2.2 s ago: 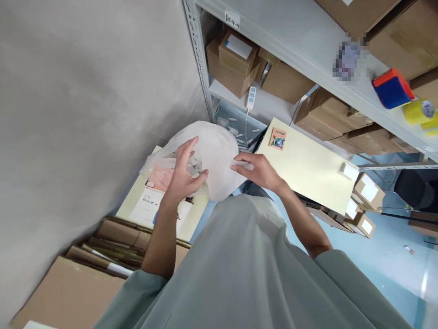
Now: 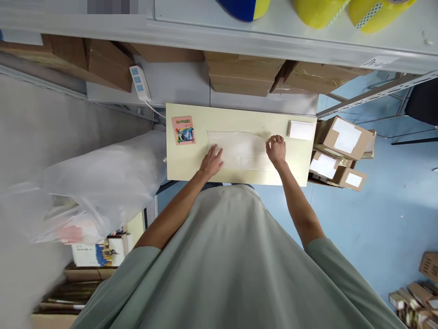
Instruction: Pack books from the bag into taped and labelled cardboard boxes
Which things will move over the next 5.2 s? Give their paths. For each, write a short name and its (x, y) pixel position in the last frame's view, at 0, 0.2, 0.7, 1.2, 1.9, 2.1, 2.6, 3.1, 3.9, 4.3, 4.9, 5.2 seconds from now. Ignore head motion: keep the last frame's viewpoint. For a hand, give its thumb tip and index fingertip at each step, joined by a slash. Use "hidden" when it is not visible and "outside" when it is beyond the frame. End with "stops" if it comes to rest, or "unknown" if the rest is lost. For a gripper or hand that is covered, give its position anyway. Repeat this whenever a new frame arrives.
small pink book: (183, 130) (183, 130) (183, 130) (183, 130) (183, 130) (183, 130) (184, 133) (247, 148) (253, 153) stops
right hand: (269, 142)/(265, 141) (271, 141)/(269, 136) (241, 161)/(250, 146) (251, 163)/(263, 145) (194, 163)/(196, 142) (189, 159)/(193, 141) (193, 152)/(195, 144) (250, 158)/(249, 159) (271, 162)/(273, 162) (267, 160)/(268, 164) (250, 159)/(248, 159) (258, 151)/(258, 149)

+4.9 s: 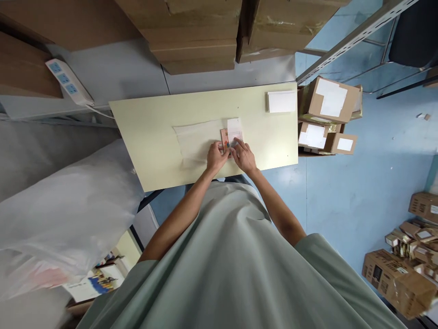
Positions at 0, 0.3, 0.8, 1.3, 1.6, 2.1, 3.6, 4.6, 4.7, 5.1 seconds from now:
translucent white foam wrapping sheet: (208, 142) (207, 141) (208, 141) (203, 142) (201, 144) (202, 145) (200, 143) (195, 146) (195, 145) (164, 140)
small pink book: (230, 140) (230, 139) (230, 140) (228, 142) (225, 145) (214, 146) (201, 144) (196, 148) (197, 147) (166, 142)
left hand: (229, 148)/(224, 144) (231, 151)/(223, 143) (241, 152)/(231, 149) (236, 155)/(230, 150) (229, 163)/(227, 153) (214, 160)/(220, 166) (202, 155)/(197, 140) (193, 162)/(191, 150) (191, 163)/(191, 150) (164, 160)/(163, 148)
right hand: (231, 148)/(230, 148) (239, 137)/(238, 134) (237, 130)/(241, 126) (236, 135)/(227, 133) (230, 133)/(222, 132) (211, 128)/(212, 128) (206, 152)/(209, 151) (212, 153)/(212, 149) (210, 153)/(209, 150) (182, 148)/(180, 146)

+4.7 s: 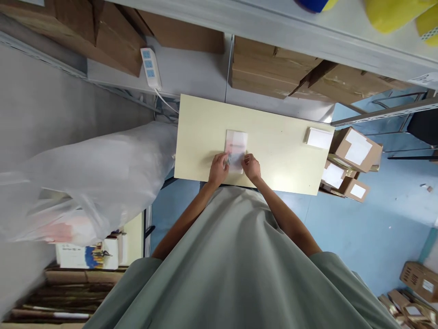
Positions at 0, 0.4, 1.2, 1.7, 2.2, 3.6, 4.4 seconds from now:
translucent white foam wrapping sheet: (235, 151) (211, 138) (195, 128) stops
small pink book: (235, 153) (212, 140) (194, 131) stops
brown cardboard box with white labels: hidden outside outside outside outside outside (135, 289)
left hand: (225, 164)/(229, 154) (203, 154)/(206, 144) (186, 165)/(189, 157) (196, 197)/(199, 197) (157, 251)/(165, 243) outside outside/(88, 300)
right hand: (243, 161)/(243, 158) (222, 149)/(221, 147) (217, 153)/(217, 149) (214, 182)/(214, 181) (188, 224)/(190, 219) outside/(102, 310) (178, 299)/(193, 268)

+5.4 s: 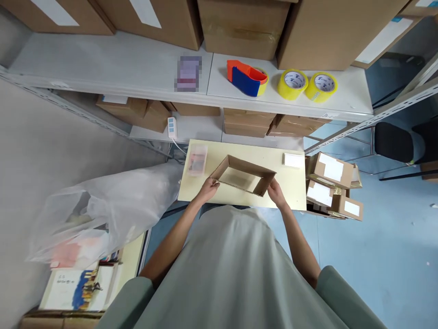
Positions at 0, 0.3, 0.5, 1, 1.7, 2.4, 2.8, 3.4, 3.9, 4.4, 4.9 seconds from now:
left hand: (223, 182)/(222, 179) (216, 179)/(222, 172) (212, 171)/(218, 171) (227, 178)/(222, 175) (220, 176)/(219, 174) (224, 178)/(214, 162) (225, 182)/(221, 175) (223, 180)/(221, 178) (221, 177)/(220, 175) stops
right hand: (263, 181)/(261, 175) (264, 173)/(257, 171) (264, 168)/(257, 165) (257, 173)/(255, 169) (262, 175)/(261, 170) (257, 177)/(262, 168) (259, 179)/(260, 177) stops

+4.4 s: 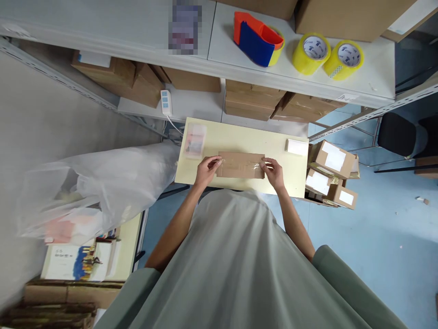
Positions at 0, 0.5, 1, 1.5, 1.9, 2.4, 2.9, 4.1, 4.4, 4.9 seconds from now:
brown cardboard box with white labels: (241, 165) (241, 165) (240, 164) (239, 165) (239, 165) (239, 165) (239, 165) (226, 171) (210, 168) (210, 168)
orange and blue tape dispenser: (259, 40) (259, 40) (259, 40) (259, 40) (255, 35) (228, 116) (229, 152) (240, 157) (238, 164) (244, 170)
left hand: (221, 160)/(221, 158) (221, 160)/(220, 158) (222, 159)/(222, 156) (236, 100)/(231, 106) (234, 96)/(227, 107) (203, 141)/(204, 140) (201, 149)/(206, 147) (226, 167)/(221, 157) (218, 166)/(219, 160) (207, 161)/(211, 164)
right hand: (262, 162)/(262, 160) (261, 162)/(261, 160) (258, 162)/(260, 159) (255, 72)/(261, 56) (249, 50)/(257, 36) (232, 124)/(239, 115) (228, 161)/(244, 150) (236, 173)/(243, 153) (236, 177)/(243, 160) (237, 174)/(256, 170)

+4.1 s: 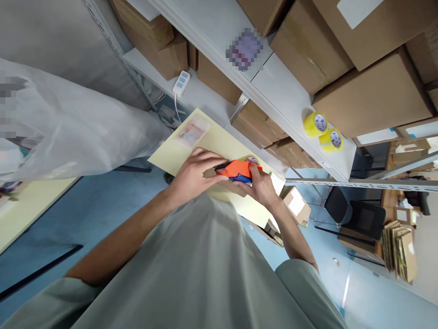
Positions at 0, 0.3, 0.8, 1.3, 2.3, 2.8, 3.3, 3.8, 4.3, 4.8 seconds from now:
brown cardboard box with white labels: (222, 178) (214, 169) (214, 169) (215, 170) (219, 173) (223, 179) (225, 180) (226, 181) (230, 180) (230, 180)
orange and blue tape dispenser: (239, 171) (235, 177) (238, 184) (238, 170) (229, 167) (231, 173) (227, 168) (244, 185) (241, 189) (240, 186)
left hand: (231, 175)/(229, 164) (226, 171)/(225, 166) (208, 161)/(207, 165) (207, 159)/(205, 162) (208, 173)/(211, 161) (217, 176)/(224, 168) unknown
right hand: (231, 183)/(242, 169) (230, 188)/(240, 175) (234, 185)/(248, 189) (231, 166)/(245, 178) (221, 162)/(238, 173) (223, 169)/(242, 179) (222, 164)/(238, 176) (240, 182)/(252, 191) (236, 187)/(243, 190) (236, 183)/(244, 189)

